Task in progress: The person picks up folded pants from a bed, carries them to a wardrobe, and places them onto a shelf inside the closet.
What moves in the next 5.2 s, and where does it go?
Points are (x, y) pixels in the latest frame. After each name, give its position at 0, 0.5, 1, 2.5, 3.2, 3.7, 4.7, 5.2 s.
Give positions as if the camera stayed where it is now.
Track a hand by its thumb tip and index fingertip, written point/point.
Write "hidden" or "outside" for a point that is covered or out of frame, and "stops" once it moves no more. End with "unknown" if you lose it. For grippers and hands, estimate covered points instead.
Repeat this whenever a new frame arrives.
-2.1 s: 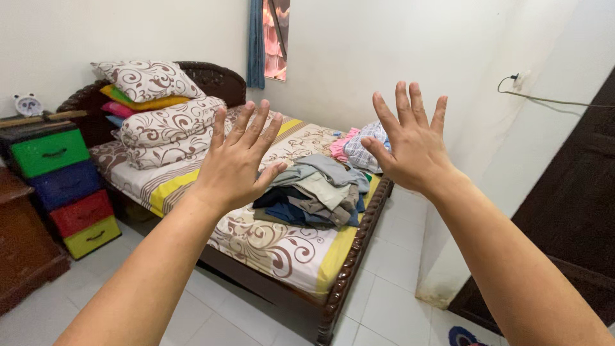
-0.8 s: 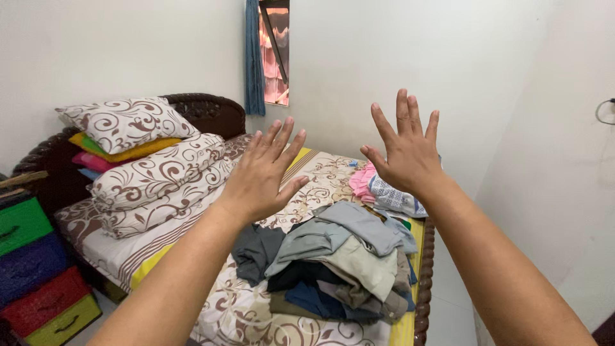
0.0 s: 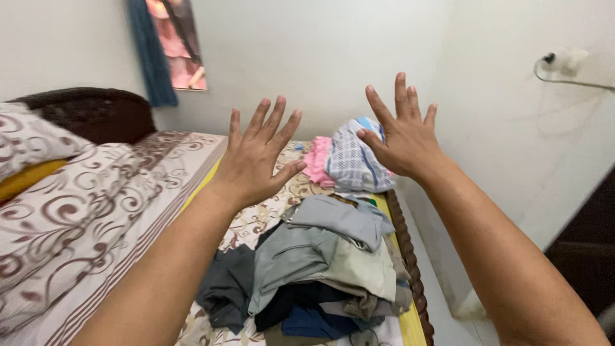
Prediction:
light gray folded pants: (341, 219) (341, 219) (341, 219) (341, 219) (338, 220) (327, 239) (323, 245) (316, 256)
left hand: (303, 167)/(298, 112) (293, 174)/(287, 136) (281, 194)/(281, 189) (310, 240)/(313, 243) (315, 235)/(320, 243) (315, 258)/(308, 248) (308, 257)/(300, 247) (305, 252)/(297, 249)
right hand: (359, 134)/(369, 89) (342, 168)/(359, 137) (357, 216)/(378, 195) (356, 247)/(364, 238) (354, 238)/(354, 237) (339, 247)/(344, 239) (312, 264)/(313, 251) (350, 247)/(351, 255)

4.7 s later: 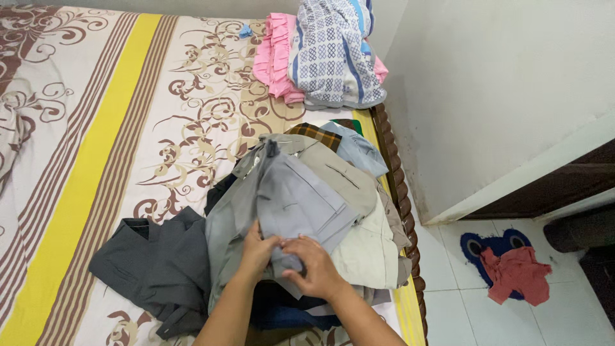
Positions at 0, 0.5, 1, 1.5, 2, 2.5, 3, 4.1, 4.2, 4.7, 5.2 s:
light gray folded pants: (300, 210) (289, 214) (291, 204) (293, 214) (310, 210) (331, 211) (324, 211) (323, 206) (320, 206) (315, 197) (301, 206)
left hand: (279, 237)/(267, 217) (275, 233)/(262, 221) (256, 222)/(265, 217) (265, 235)/(252, 226) (290, 219)/(279, 200) (280, 215)/(266, 195) (259, 231)/(265, 229) (265, 218)/(264, 220) (263, 219)/(264, 220) (261, 226)/(235, 197) (256, 227)/(245, 198)
right hand: (287, 271)/(289, 253) (335, 206)/(336, 213) (285, 241)/(279, 234) (346, 212)/(363, 203) (365, 205)/(371, 209) (417, 224)/(436, 223) (285, 263)/(287, 233) (275, 249)/(265, 222) (274, 249)/(264, 222) (280, 228)/(290, 205) (325, 229)/(339, 210)

